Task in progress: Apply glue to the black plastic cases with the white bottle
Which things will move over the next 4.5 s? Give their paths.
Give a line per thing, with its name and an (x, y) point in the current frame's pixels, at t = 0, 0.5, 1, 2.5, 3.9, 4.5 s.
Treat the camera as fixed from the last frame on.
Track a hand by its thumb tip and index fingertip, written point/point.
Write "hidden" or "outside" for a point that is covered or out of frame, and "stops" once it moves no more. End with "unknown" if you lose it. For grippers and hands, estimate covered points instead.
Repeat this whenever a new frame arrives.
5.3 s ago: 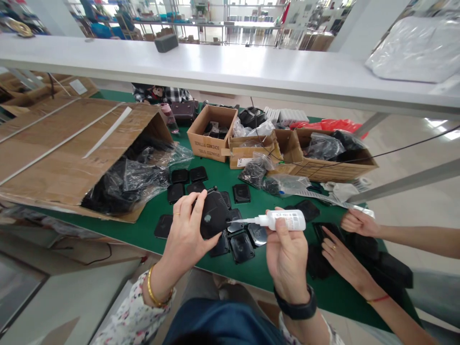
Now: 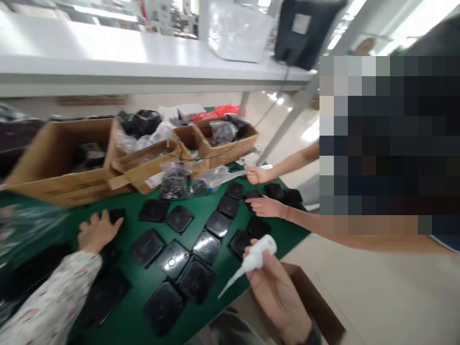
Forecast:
white glue bottle: (257, 255) (284, 262) (271, 266) (251, 288) hidden hidden
right hand: (267, 249)/(260, 243) (295, 258)/(281, 253) (282, 261)/(269, 258) (245, 296)/(238, 262) unknown

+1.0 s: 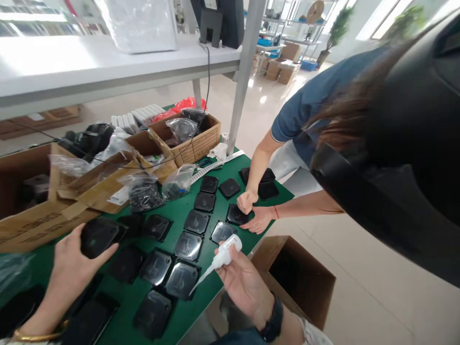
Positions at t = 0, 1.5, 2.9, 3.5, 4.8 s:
white glue bottle: (226, 252) (166, 288) hidden hidden hidden
black plastic case: (101, 237) hidden hidden hidden outside
right hand: (233, 245)/(227, 244) (146, 301)/(162, 265) unknown

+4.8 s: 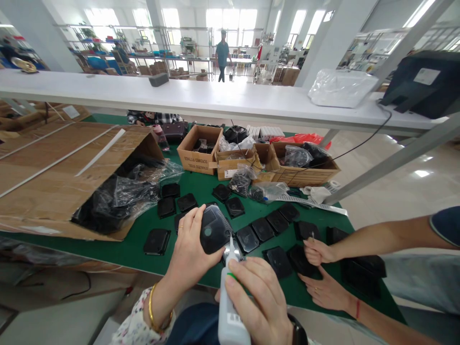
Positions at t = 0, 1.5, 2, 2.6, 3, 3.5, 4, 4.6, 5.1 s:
white glue bottle: (233, 302) (281, 239) (307, 250) (301, 248) (299, 245) (287, 239) (288, 238) (294, 237) (294, 243)
black plastic case: (214, 228) (217, 233) (200, 184) (212, 182) stops
black plastic case: (187, 202) (187, 202) (189, 200) (191, 198) (194, 193) (198, 188) (236, 214) (237, 219) (237, 223)
left hand: (218, 240)/(207, 207) (219, 251)/(214, 210) (204, 188)/(199, 178) (192, 199)/(191, 191) (194, 199)/(191, 185) (204, 192)/(193, 181) (233, 228)/(230, 193) (236, 233)/(233, 196) (231, 233)/(228, 198)
right hand: (233, 286)/(227, 285) (266, 243)/(268, 228) (314, 245)/(307, 241) (310, 243)/(301, 240) (306, 239)/(300, 237) (296, 233)/(291, 232) (296, 234)/(293, 233) (300, 231)/(296, 229) (304, 240)/(296, 236)

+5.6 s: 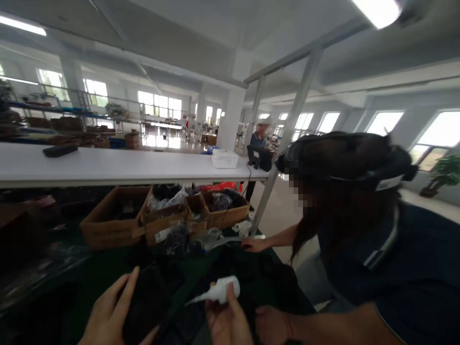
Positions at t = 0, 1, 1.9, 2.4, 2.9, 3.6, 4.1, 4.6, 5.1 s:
white glue bottle: (223, 289) (223, 284) (219, 280) (221, 279) (222, 279) (212, 321) outside (252, 316) (245, 298)
black plastic case: (154, 296) (152, 302) (168, 292) (172, 291) (175, 287) (175, 287) (189, 283) (195, 282) (183, 289)
right hand: (231, 281)/(225, 283) (218, 281)/(221, 274) (206, 291)/(210, 275) (208, 290)/(210, 274) (209, 290)/(211, 273) (202, 326)/(199, 298) outside/(210, 337) (238, 322)/(245, 297) (234, 298)/(240, 285)

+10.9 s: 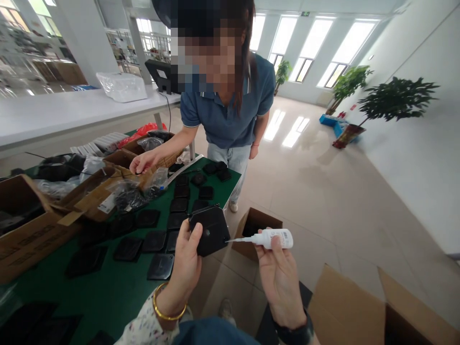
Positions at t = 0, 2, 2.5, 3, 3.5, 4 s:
white glue bottle: (273, 239) hidden hidden (294, 266) (229, 245) (222, 239)
black plastic case: (210, 230) hidden hidden (206, 243) (165, 250) (155, 251)

